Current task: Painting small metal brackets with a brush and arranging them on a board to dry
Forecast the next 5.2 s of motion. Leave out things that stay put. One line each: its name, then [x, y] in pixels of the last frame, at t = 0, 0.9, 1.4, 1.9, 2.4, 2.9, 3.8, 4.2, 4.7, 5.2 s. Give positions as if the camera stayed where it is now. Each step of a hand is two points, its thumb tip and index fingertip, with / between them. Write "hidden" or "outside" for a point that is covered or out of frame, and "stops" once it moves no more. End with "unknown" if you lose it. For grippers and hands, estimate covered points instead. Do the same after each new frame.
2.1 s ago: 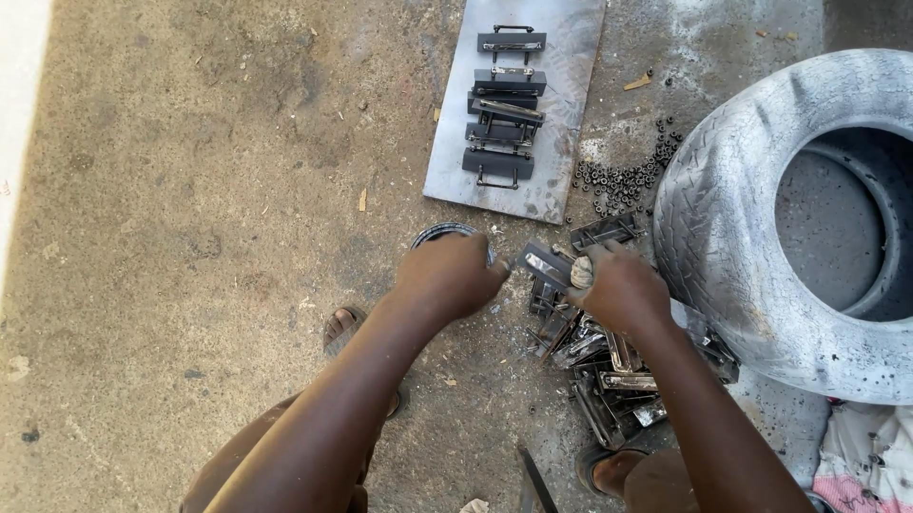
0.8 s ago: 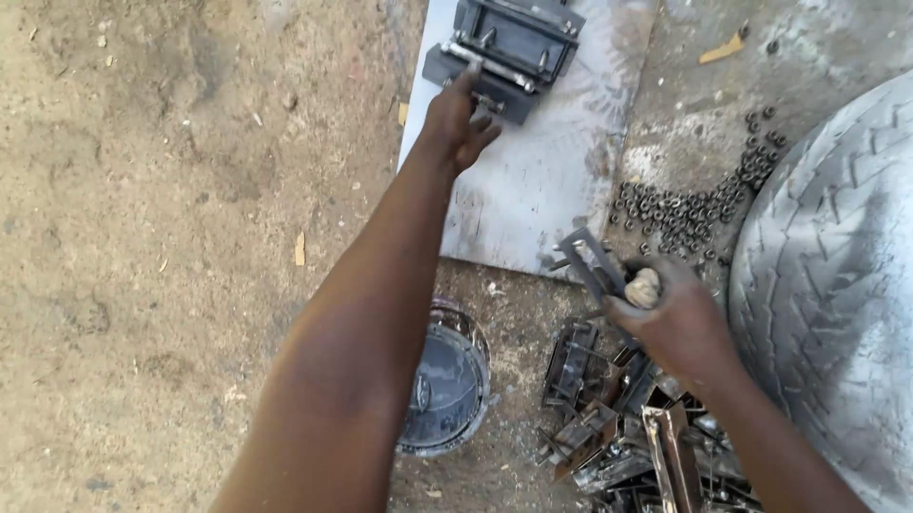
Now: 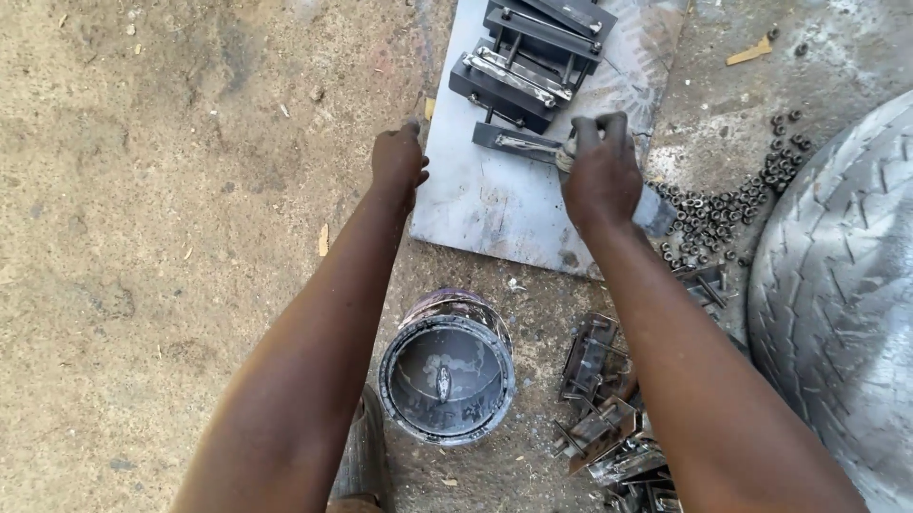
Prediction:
paintbrush with rag-wrapped handle: [639, 202] [623, 201] [537, 187] [559, 260] [582, 337] outside outside outside outside outside
grey metal bracket with bolts: [521, 144] [504, 156] [524, 158] stops
rusty metal strip with bolts: hidden hidden hidden hidden hidden hidden hidden hidden [737, 437] [701, 369]
left hand: [417, 123]/[406, 136] [410, 146]/[418, 152] [424, 167]/[426, 167] [480, 177]/[484, 178] [496, 240]/[491, 236] outside/[707, 466] outside outside outside/[734, 461] outside
right hand: [589, 165]/[576, 126] [556, 180]/[551, 144] [532, 204]/[536, 181] [607, 332]/[611, 326] [584, 365]/[592, 364] outside outside outside outside outside

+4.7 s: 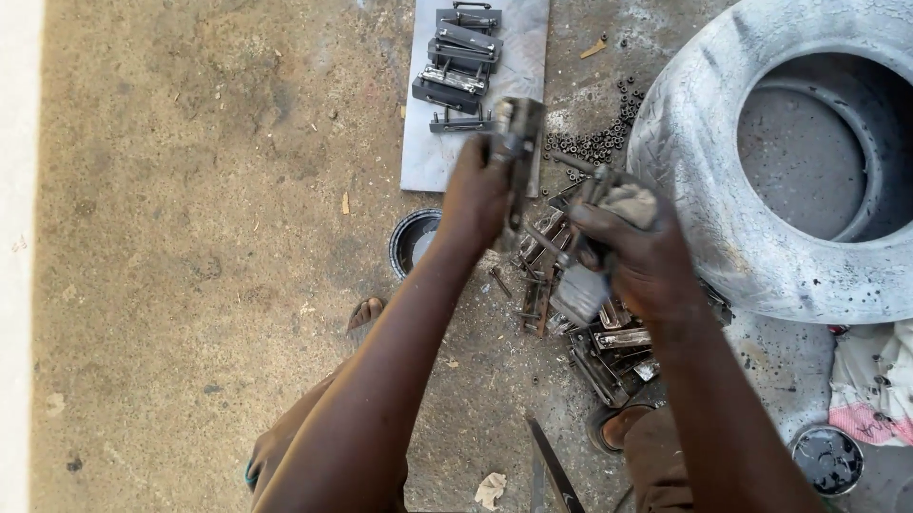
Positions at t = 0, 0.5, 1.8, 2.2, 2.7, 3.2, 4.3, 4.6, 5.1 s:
paintbrush with rag-wrapped handle: [599, 259] [592, 219] [519, 299] [576, 269] [606, 253] [538, 270] [446, 240] [455, 234] [468, 254]
metal angle bracket with holes: [516, 157] [555, 202] [470, 140] [525, 215] [595, 168] [488, 194] [308, 85] [327, 88] [358, 98]
rusty metal strip with bolts: [578, 214] [570, 203] [496, 306] [456, 333] stops
left hand: [519, 146]/[516, 151] [549, 197]/[555, 183] [464, 148]/[474, 134] [518, 204]/[526, 187] [536, 160]/[537, 176] [445, 190]/[454, 209] [276, 91]/[311, 103] [298, 97]/[311, 126] [318, 107]/[330, 108]
right hand: [577, 207]/[584, 198] [541, 219]/[581, 195] [502, 317]/[510, 310] [569, 199]/[570, 189] [653, 173]/[639, 179] [548, 195]/[526, 203] [432, 244]/[452, 227] [453, 226]/[462, 236] [481, 246]/[479, 255]

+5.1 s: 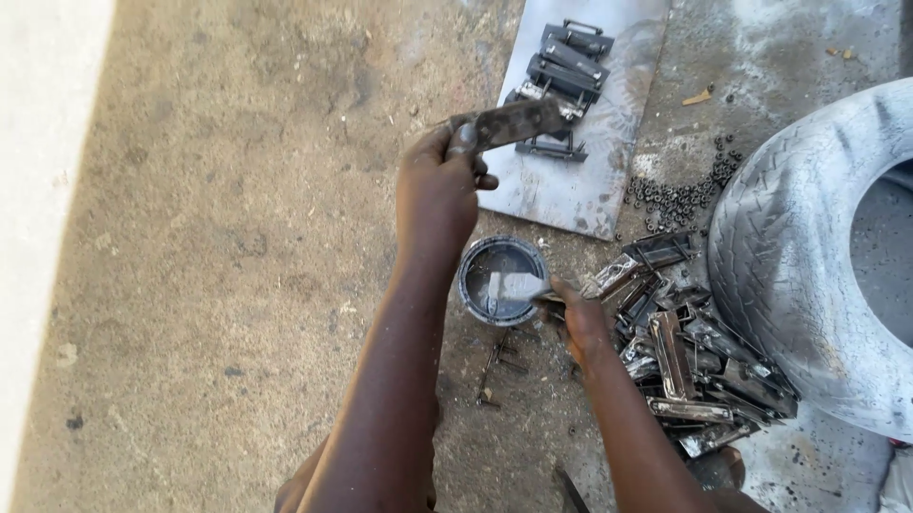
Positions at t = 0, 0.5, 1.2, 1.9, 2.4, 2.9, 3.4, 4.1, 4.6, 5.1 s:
paintbrush with rag-wrapped handle: [535, 289] [658, 263] [711, 225] [768, 222] [812, 212] [779, 208] [715, 217] [798, 211] [846, 217] [785, 208]
metal angle bracket with holes: [506, 125] [532, 154] [608, 207] [631, 195] [628, 198] [622, 182] [614, 220] [623, 184] [637, 187] [691, 278]
left hand: [466, 129]/[466, 128] [499, 154]/[496, 154] [577, 194]/[584, 201] [576, 181]/[584, 188] [570, 182]/[578, 187] [564, 173]/[570, 177] [591, 202]/[601, 206] [561, 178]/[569, 182] [588, 189]/[594, 183] [655, 262]/[660, 252]
right hand: [553, 285]/[545, 292] [679, 261]/[665, 260] [729, 217]/[729, 211] [735, 216]/[757, 202] [819, 198]/[823, 196] [779, 197]/[784, 194] [701, 211]/[715, 203] [803, 197]/[805, 195] [848, 201]/[865, 203] [781, 193]/[773, 199]

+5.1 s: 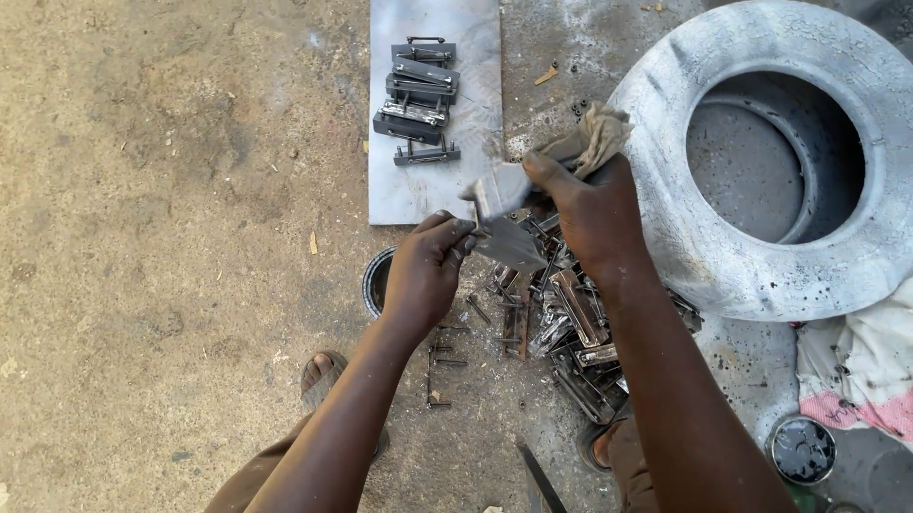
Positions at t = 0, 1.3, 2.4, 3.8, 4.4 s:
paintbrush with rag-wrapped handle: [542, 164] [558, 164] [609, 159] [587, 160] [580, 174]
metal angle bracket with holes: [506, 242] [498, 221] [467, 200] stops
left hand: [471, 238]/[477, 228] [454, 217]/[459, 211] [405, 201]/[418, 197] [419, 212]/[425, 207] [422, 212]/[425, 205]
right hand: [529, 153]/[535, 159] [563, 145]/[568, 148] [604, 142]/[612, 152] [591, 142]/[599, 141] [568, 175]/[581, 173]

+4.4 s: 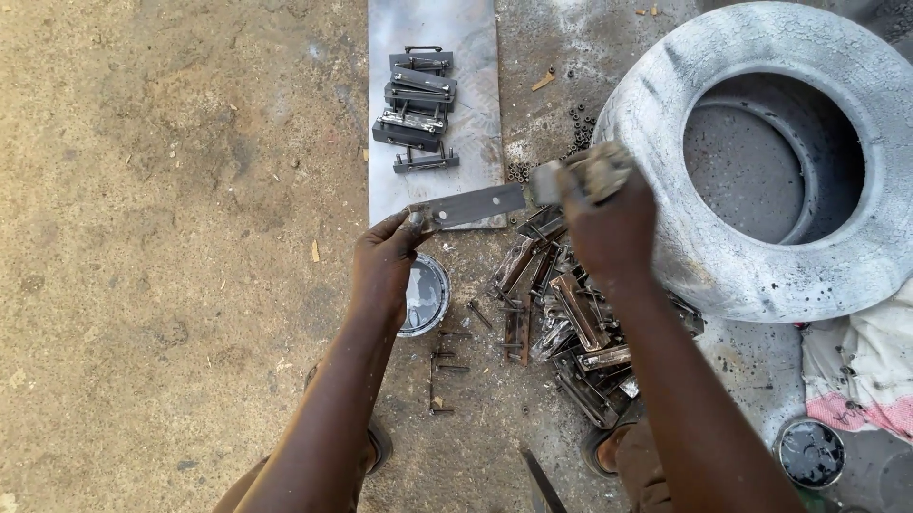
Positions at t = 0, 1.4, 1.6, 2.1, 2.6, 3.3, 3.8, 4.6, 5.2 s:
paintbrush with rag-wrapped handle: [578, 175] [432, 277] [432, 275] [411, 282] [421, 285] [489, 240] [516, 185] [577, 162] [561, 171]
metal angle bracket with holes: [468, 208] [323, 135] [333, 136] [327, 141] [328, 134] [351, 133] [433, 200] [448, 191] [431, 186]
left hand: [422, 216]/[425, 209] [283, 169]/[287, 155] [296, 173]/[297, 152] [285, 171]/[290, 158] [286, 171]/[287, 153] [306, 159]/[308, 147] [403, 200]/[406, 191] [393, 195]/[399, 185] [385, 192]/[389, 181]
right hand: [566, 176]/[579, 174] [421, 282]/[435, 284] [426, 283]/[430, 275] [406, 290]/[416, 270] [407, 293]/[417, 318] [483, 232]/[508, 225] [543, 189]/[536, 170] [594, 162]/[598, 148] [571, 164]/[572, 158]

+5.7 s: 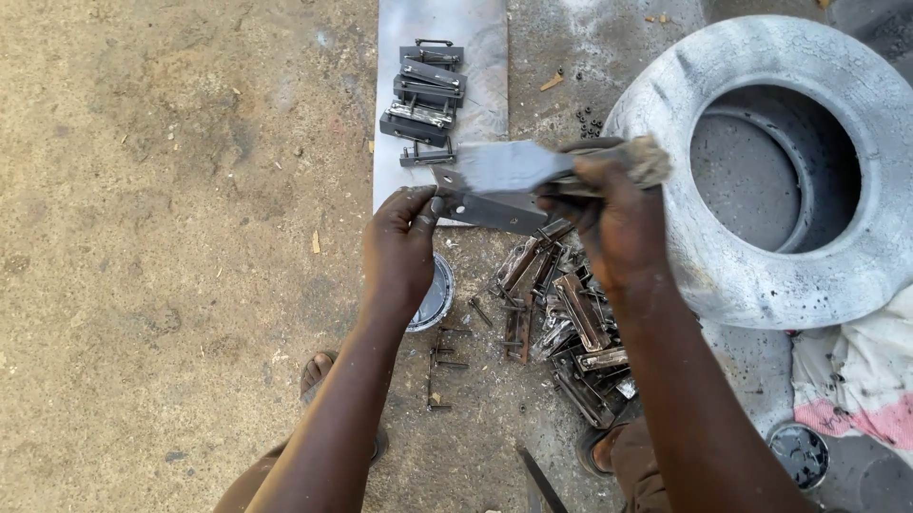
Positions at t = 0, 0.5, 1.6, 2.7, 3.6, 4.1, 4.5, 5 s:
paintbrush with rag-wrapped handle: [556, 167] [590, 164] [580, 194] [509, 255] [554, 225] [532, 240] [549, 227] [538, 233]
metal angle bracket with holes: [492, 207] [492, 202] [446, 192] [483, 235] [462, 266] [503, 226] stops
left hand: [438, 199]/[445, 188] [446, 197]/[454, 186] [405, 196]/[407, 195] [477, 229]/[479, 236] [438, 274]/[440, 273] [465, 248]/[462, 254] [462, 245]/[461, 250] [464, 259]/[462, 260]
right hand: [587, 157]/[572, 154] [613, 156]/[611, 161] [566, 190]/[558, 180] [513, 246]/[506, 247] [540, 217]/[547, 236] [530, 215]/[537, 218] [550, 206]/[560, 218] [546, 220]/[554, 221]

